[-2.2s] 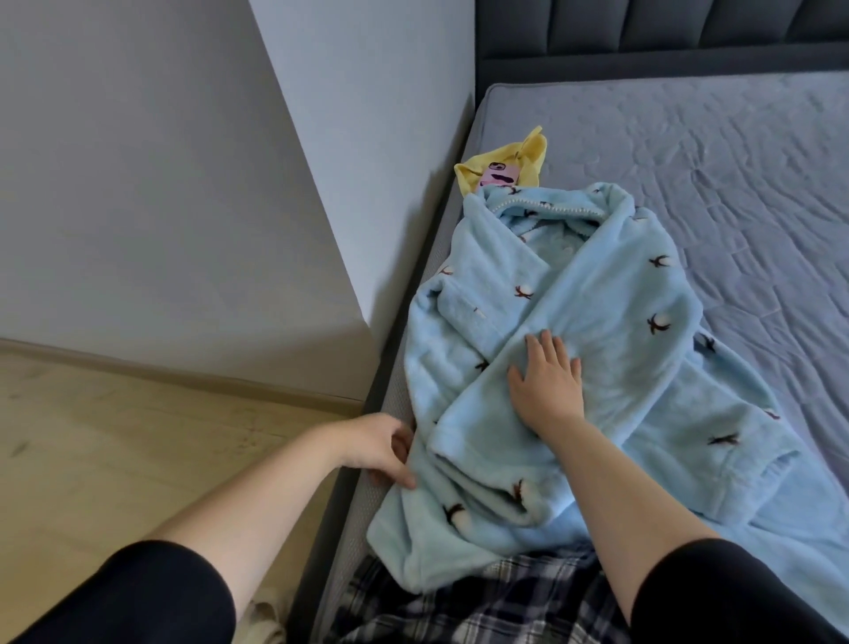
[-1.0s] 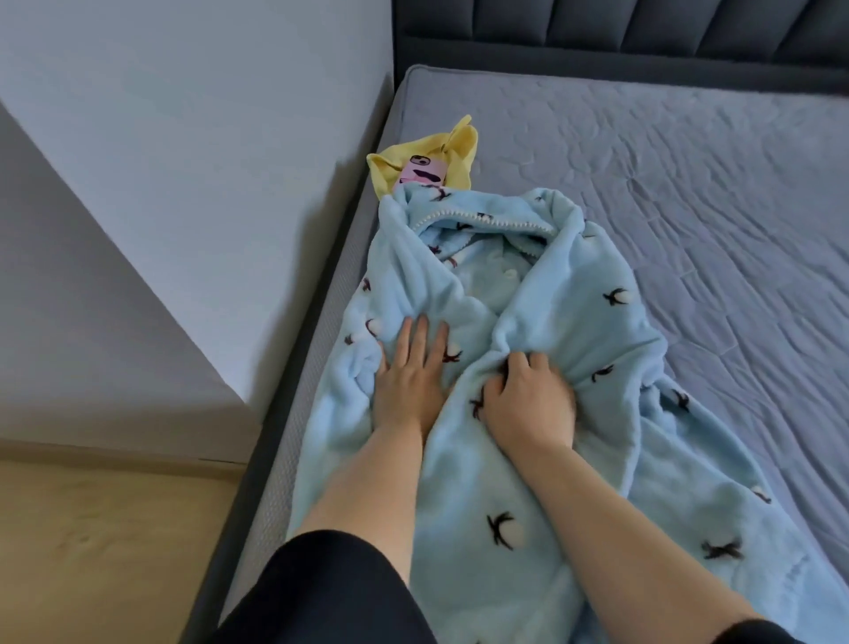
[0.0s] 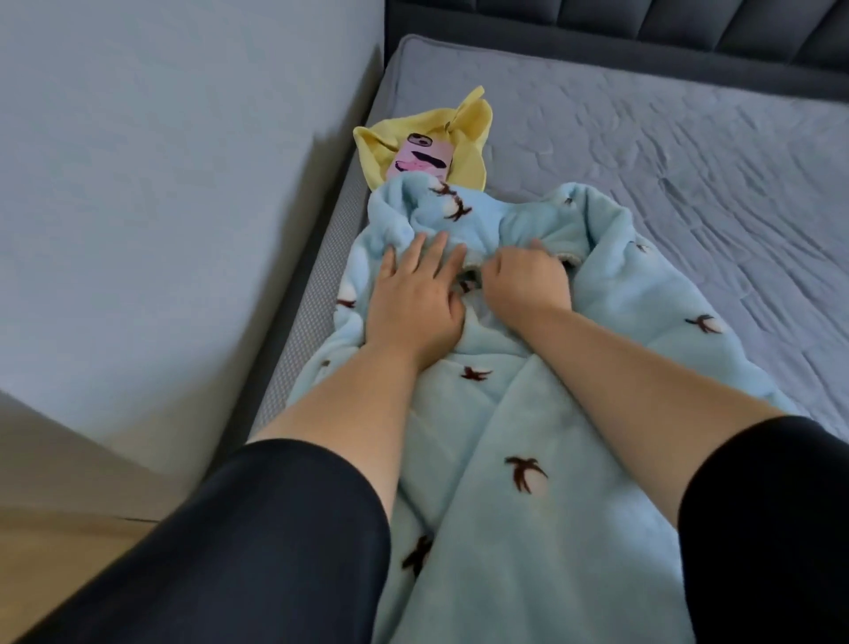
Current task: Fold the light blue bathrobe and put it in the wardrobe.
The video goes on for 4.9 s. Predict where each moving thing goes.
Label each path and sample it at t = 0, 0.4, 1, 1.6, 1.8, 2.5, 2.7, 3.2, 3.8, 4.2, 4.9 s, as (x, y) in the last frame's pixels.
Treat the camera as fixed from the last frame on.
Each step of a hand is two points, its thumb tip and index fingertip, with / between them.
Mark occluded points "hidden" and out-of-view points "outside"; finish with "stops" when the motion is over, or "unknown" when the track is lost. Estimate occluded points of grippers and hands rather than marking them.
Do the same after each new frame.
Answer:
light blue bathrobe: (517, 412) (512, 403) (540, 416) outside outside (572, 626) (563, 600) (560, 571) (570, 416) (597, 497) (620, 603)
left hand: (452, 287)/(455, 243) (449, 286)/(449, 251) (448, 314)/(486, 280) (457, 382)/(522, 357) (465, 641)/(472, 606) (502, 468)/(462, 397) (517, 398)/(490, 338) (393, 414)/(408, 360) (395, 217)/(433, 154) (402, 468)/(467, 395) outside
right hand: (495, 253)/(498, 267) (498, 242)/(494, 189) (550, 230)/(555, 229) (798, 397)/(776, 389) (748, 640)/(696, 599) (689, 440)/(677, 436) (622, 379)/(584, 308) (638, 393)/(617, 353) (743, 211)/(715, 177) (760, 443)/(776, 392) outside/(743, 625)

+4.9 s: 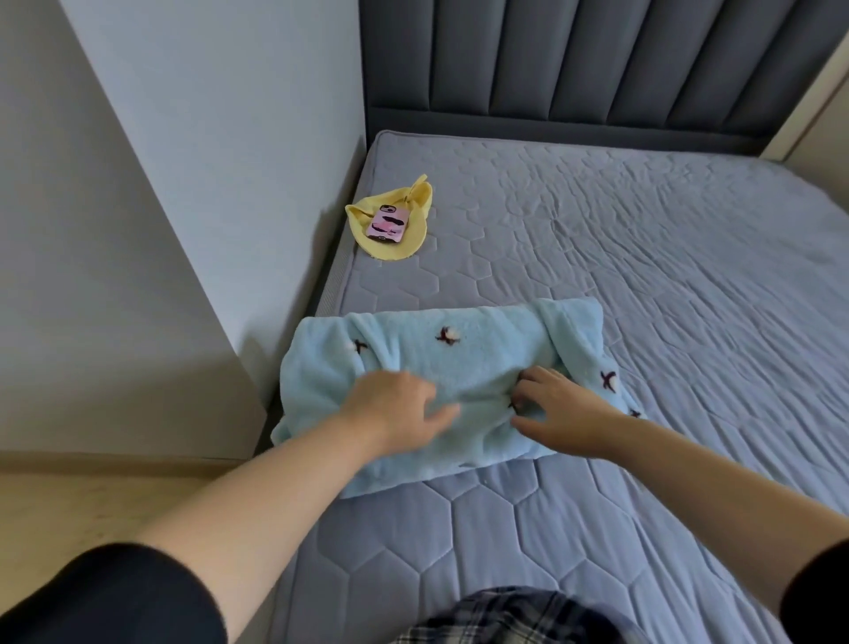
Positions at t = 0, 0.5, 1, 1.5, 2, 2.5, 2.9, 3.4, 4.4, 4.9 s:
light blue bathrobe: (448, 388) (452, 393) (457, 399) (456, 403) (456, 395) (456, 393) (470, 405) (478, 397) (468, 397) (474, 407)
left hand: (453, 407)/(414, 417) (481, 389)/(464, 339) (477, 391)/(459, 344) (474, 390)/(458, 341) (475, 389)/(456, 345) (475, 390)/(461, 342) (461, 397)/(461, 351) (305, 349)/(291, 350) (408, 386)/(397, 347) (377, 390)/(340, 348)
right hand: (512, 417)/(514, 413) (543, 347)/(545, 326) (596, 330)/(579, 344) (629, 337)/(634, 339) (626, 328)/(611, 357) (635, 398)/(627, 394) (524, 359)/(530, 345) (417, 358)/(430, 328) (464, 253)/(446, 244) (450, 342)/(444, 332)

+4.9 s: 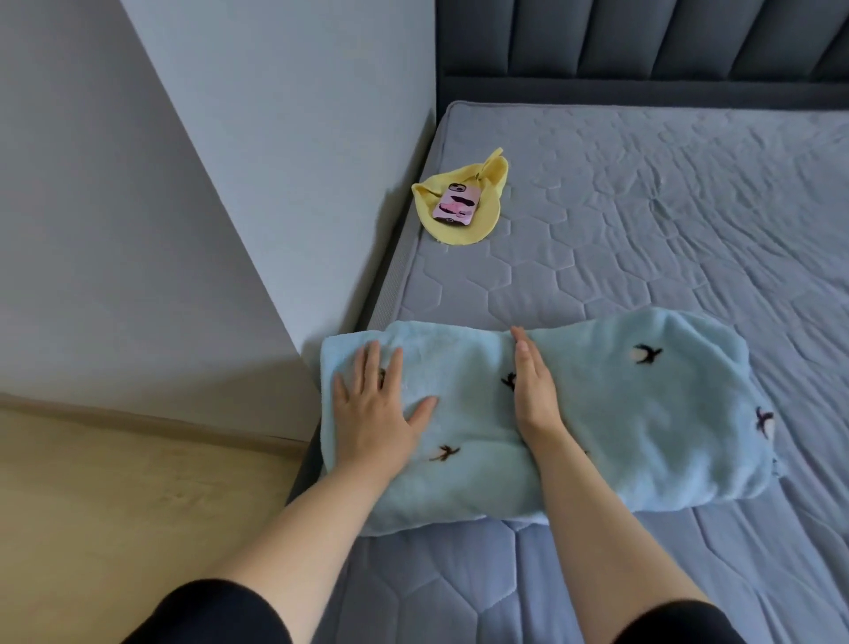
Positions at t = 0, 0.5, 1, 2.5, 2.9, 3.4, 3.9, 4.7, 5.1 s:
light blue bathrobe: (544, 422) (552, 415) (552, 420) (646, 386) (628, 403) (590, 410) (590, 405) (583, 407) (592, 416)
left hand: (432, 395)/(395, 344) (386, 394)/(373, 390) (404, 406)/(384, 403) (639, 339)/(649, 353) (650, 418)/(654, 419) (596, 363)/(601, 307) (607, 363)/(606, 320) (607, 360)/(588, 314) (614, 402)/(604, 330)
right hand: (519, 345)/(512, 331) (512, 344)/(505, 330) (512, 344)/(503, 331) (653, 424)/(633, 413) (695, 300)/(700, 276) (628, 331)/(613, 341) (675, 403)/(668, 377) (674, 416)/(680, 393) (728, 390)/(709, 395)

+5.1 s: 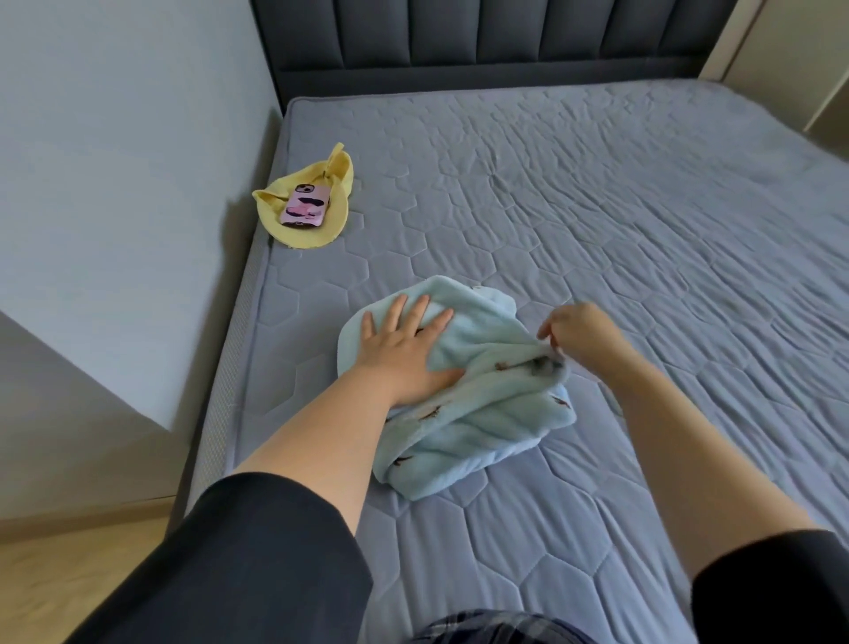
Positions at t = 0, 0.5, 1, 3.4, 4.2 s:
left hand: (465, 368)/(450, 304) (464, 379)/(461, 318) (462, 374)/(453, 310) unknown
right hand: (556, 334)/(543, 342) (511, 297)/(520, 313) (482, 327)/(494, 363) unknown

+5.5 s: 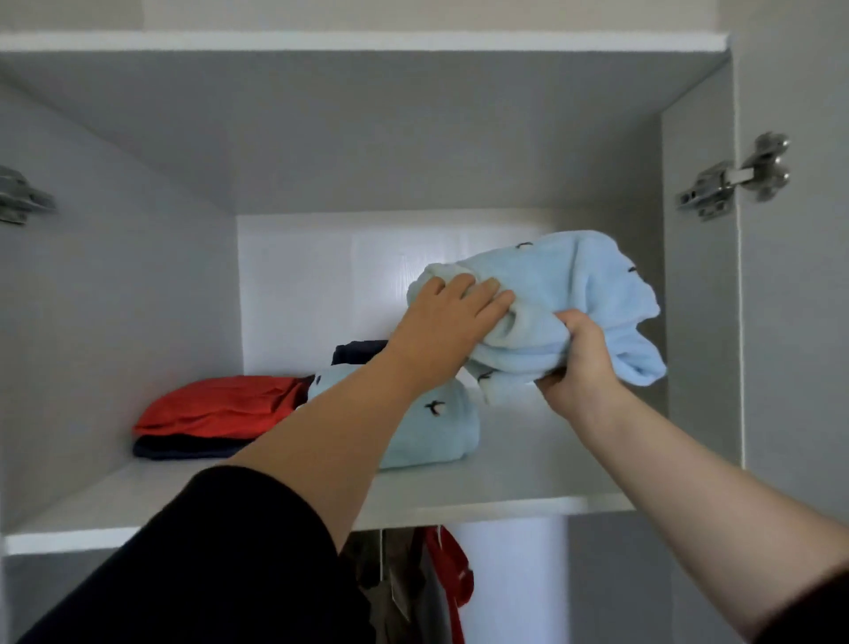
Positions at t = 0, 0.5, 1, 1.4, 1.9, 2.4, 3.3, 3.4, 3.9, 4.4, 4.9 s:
light blue bathrobe: (544, 308) (534, 305) (510, 367) (504, 360) (517, 375) (509, 384) (503, 365) (501, 362) stops
white wardrobe door with black knob: (796, 332) (796, 332) (796, 332) (796, 332) (796, 332) (796, 332) (796, 332) (796, 332) (796, 332) (796, 332) outside
left hand: (467, 329)/(501, 291) (426, 340)/(411, 326) (423, 361)/(418, 344) (475, 326)/(476, 320) (487, 356)/(473, 357) (488, 361)/(479, 350) (476, 356)/(468, 342) (474, 355)/(466, 338) (519, 452)/(517, 406) outside unknown
right hand: (542, 323)/(526, 318) (532, 294)/(522, 295) (501, 362)/(498, 374) (490, 358)/(495, 399) (483, 310)/(487, 316) (499, 340)/(499, 352) (501, 333)/(507, 328) (506, 335)/(512, 327) (574, 418)/(577, 380) outside unknown

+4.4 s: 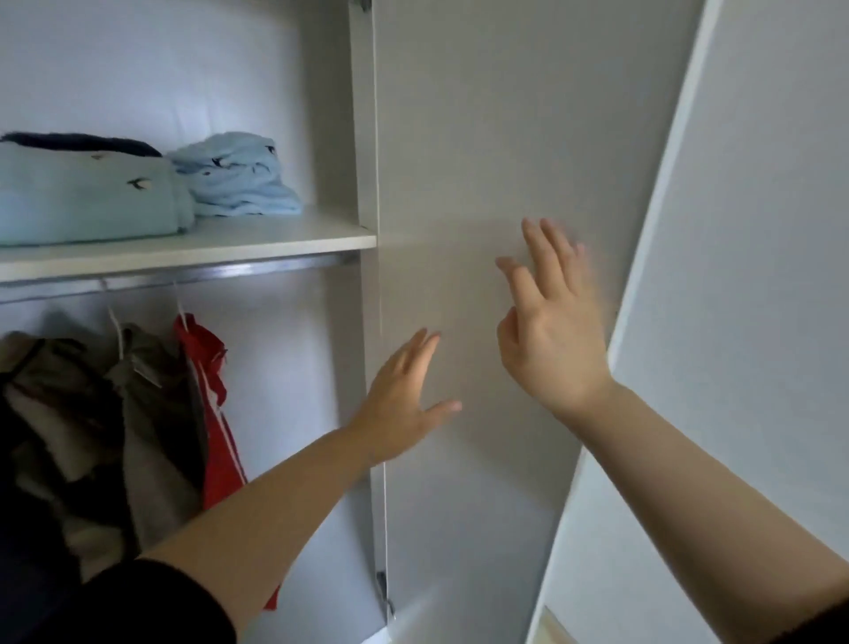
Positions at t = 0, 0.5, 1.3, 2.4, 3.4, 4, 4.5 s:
white wardrobe door with black knob: (504, 279) (532, 368) (283, 371) (237, 305) (187, 393) stops
left hand: (459, 400)/(436, 328) (585, 509)/(514, 423) (195, 511)/(192, 491) (164, 434)/(161, 428) unknown
right hand: (527, 321)/(510, 269) (592, 396)/(586, 397) (187, 427)/(175, 442) (156, 373)/(141, 376) unknown

